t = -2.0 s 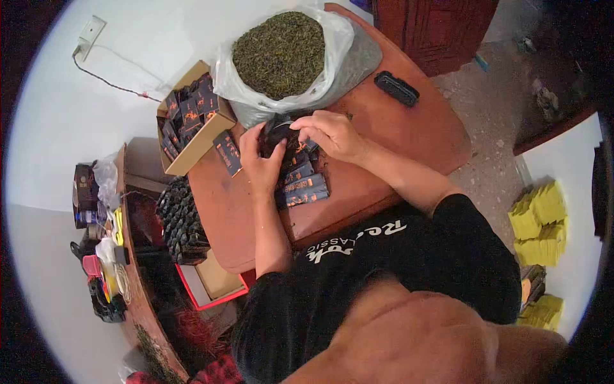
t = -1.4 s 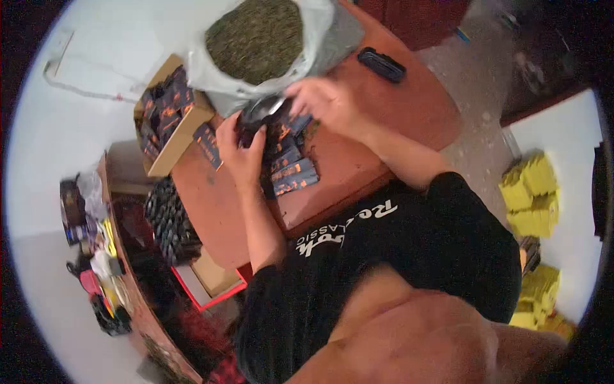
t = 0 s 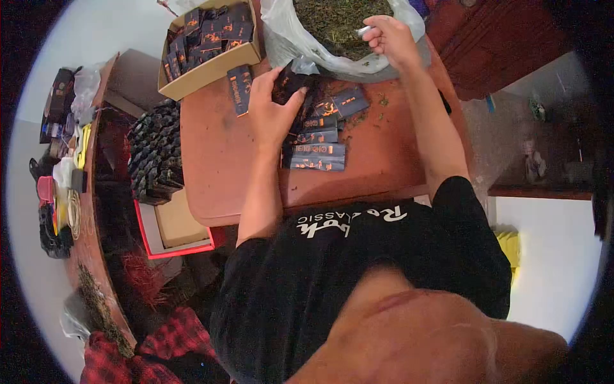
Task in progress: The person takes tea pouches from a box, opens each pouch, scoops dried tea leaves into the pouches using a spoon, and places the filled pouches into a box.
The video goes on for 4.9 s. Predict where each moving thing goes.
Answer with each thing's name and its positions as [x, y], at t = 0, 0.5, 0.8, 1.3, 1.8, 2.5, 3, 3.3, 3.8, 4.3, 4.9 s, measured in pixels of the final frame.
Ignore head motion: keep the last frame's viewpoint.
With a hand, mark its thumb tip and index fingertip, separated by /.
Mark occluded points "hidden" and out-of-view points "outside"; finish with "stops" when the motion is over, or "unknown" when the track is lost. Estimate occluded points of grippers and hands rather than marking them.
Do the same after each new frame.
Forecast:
metal spoon: [361, 33] [330, 52] [311, 61] [359, 27] [351, 48] [359, 30] [324, 56] [303, 68] [364, 34] [342, 53] [360, 36]
right hand: [374, 20]/[364, 22] [340, 26]/[333, 35] [313, 47]/[309, 47] [374, 6]/[369, 12] [365, 25]/[357, 28] [377, 19]/[368, 20] [339, 34]/[331, 40] [310, 72]/[305, 64] [380, 15]/[374, 22] [352, 27]/[348, 35] [381, 25]/[372, 28]

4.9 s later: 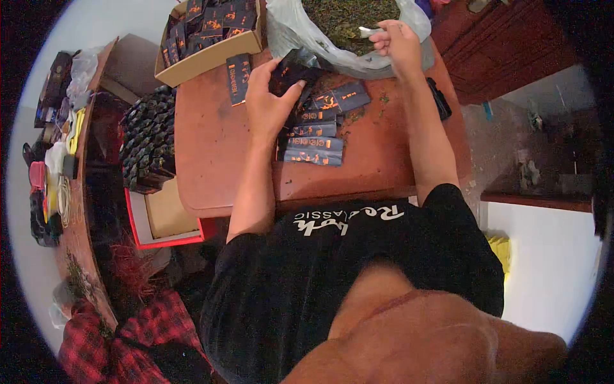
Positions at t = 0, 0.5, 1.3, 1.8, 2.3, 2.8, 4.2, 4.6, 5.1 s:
metal spoon: [366, 32] [329, 44] [354, 32] [350, 41] [361, 32] [305, 64] [372, 65] stops
black and orange tea pouch: [295, 73] [294, 71] [284, 67] [285, 65] [284, 71] [288, 70] [170, 173] [170, 175] [167, 170]
left hand: [298, 83]/[280, 61] [299, 84]/[278, 61] [292, 80]/[270, 61] [291, 80]/[269, 61] [296, 82]/[273, 62] [296, 84]/[271, 63] [182, 173]/[166, 174] [186, 173]/[169, 173] [186, 172]/[177, 173]
right hand: [388, 22]/[379, 24] [357, 22]/[345, 28] [382, 23]/[371, 20] [352, 29]/[350, 37] [386, 21]/[377, 24] [320, 61]/[313, 55] [400, 71]/[391, 67] stops

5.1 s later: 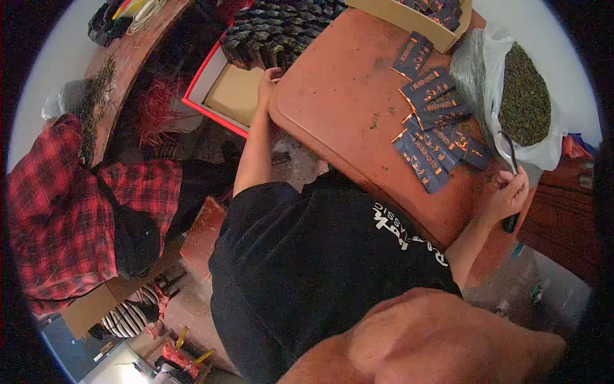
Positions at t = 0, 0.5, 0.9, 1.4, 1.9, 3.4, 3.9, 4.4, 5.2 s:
metal spoon: [509, 152] [511, 153] [513, 157] [515, 160] [522, 170] [508, 170] [508, 165] [528, 148] [523, 123]
black and orange tea pouch: [413, 55] [413, 55] [413, 55] [414, 49] [468, 95] [462, 129] [459, 123] [464, 109] [465, 101]
left hand: [288, 76]/[278, 69] [268, 80]/[261, 71] [386, 48]/[382, 27] [416, 60]/[414, 34] [462, 110]/[485, 84] [467, 151]/[488, 126] [464, 140]/[485, 123] [465, 122]/[479, 102] [468, 115]/[475, 89]
right hand: [522, 176]/[518, 166] [523, 177]/[520, 167] [523, 180]/[520, 169] [522, 182]/[522, 171] [525, 200]/[526, 186] [500, 193]/[503, 182] [515, 198]/[513, 183] [545, 156]/[537, 152] [538, 130]/[530, 122]

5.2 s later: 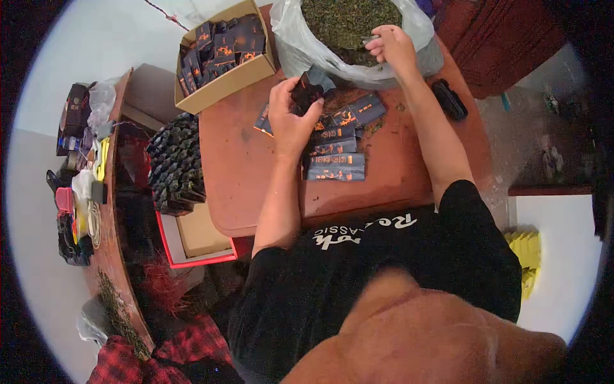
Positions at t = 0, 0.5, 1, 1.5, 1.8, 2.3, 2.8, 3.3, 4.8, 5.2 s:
metal spoon: [369, 40] [367, 48] [355, 60] [352, 66] [336, 73] [375, 42] [352, 59] [369, 43] [355, 43] [362, 53]
right hand: [382, 28]/[373, 31] [387, 28]/[376, 34] [371, 34]/[362, 42] [362, 44]/[356, 49] [343, 81]/[339, 70] [389, 23]/[384, 27] [364, 33]/[358, 40] [387, 28]/[379, 32] [372, 39]/[367, 39] [371, 34]/[372, 37]

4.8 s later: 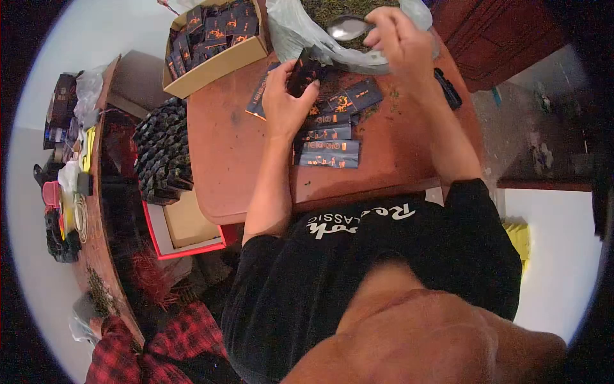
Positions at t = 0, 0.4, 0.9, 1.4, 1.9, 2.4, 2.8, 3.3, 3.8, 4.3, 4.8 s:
metal spoon: [357, 27] [360, 39] [360, 30] [359, 37] [327, 52] [354, 35] [396, 50] [399, 54] [392, 57] stops
black and orange tea pouch: [307, 72] [308, 67] [309, 73] [308, 74] [308, 71] [298, 71] [260, 90] [149, 225] [161, 211] [167, 199] [169, 197]
left hand: [313, 84]/[295, 62] [313, 82]/[295, 61] [314, 84]/[295, 63] [316, 84]/[296, 62] [317, 85]/[297, 64] [311, 83]/[290, 60] [283, 89]/[259, 69] [167, 209]/[153, 212] [177, 196]/[163, 205] [191, 186]/[174, 192] [190, 187]/[173, 194]
right hand: [375, 23]/[369, 23] [370, 20]/[371, 23] [379, 17]/[370, 19] [383, 16]/[371, 23] [333, 56]/[335, 49] [380, 37]/[373, 29] [428, 53]/[420, 49] [429, 55]/[419, 52] [422, 55]/[412, 53] [418, 57]/[407, 54] [417, 57]/[408, 55]

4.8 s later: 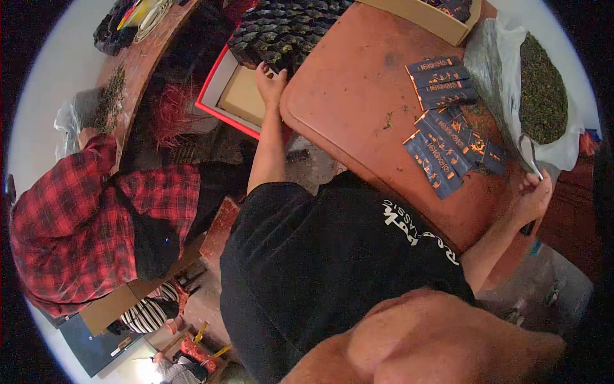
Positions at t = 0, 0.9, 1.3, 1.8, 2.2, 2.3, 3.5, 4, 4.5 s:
metal spoon: [531, 156] [530, 156] [531, 155] [533, 160] [542, 167] [541, 166] [520, 156] [513, 155] [513, 158]
black and orange tea pouch: [272, 61] [281, 50] [281, 50] hidden hidden hidden hidden hidden hidden
black and orange tea pouch: [433, 68] [433, 68] [433, 68] [450, 70] [449, 64] [458, 73] [482, 126] [484, 127] [492, 136]
black and orange tea pouch: [439, 81] [439, 81] [439, 81] [439, 81] [453, 74] [459, 88] [479, 184] stops
left hand: [285, 70]/[263, 63] [283, 71]/[263, 63] [299, 53]/[285, 40] [447, 90]/[451, 61] [450, 85]/[461, 52] [456, 89]/[472, 58] [479, 137]/[504, 118] stops
right hand: [546, 180]/[542, 169] [545, 178]/[540, 168] [548, 182]/[543, 171] [550, 187]/[544, 174] [551, 196]/[549, 182] [551, 196]/[548, 181] [533, 176]/[523, 158] [501, 170]/[511, 163] [516, 168]/[512, 158]

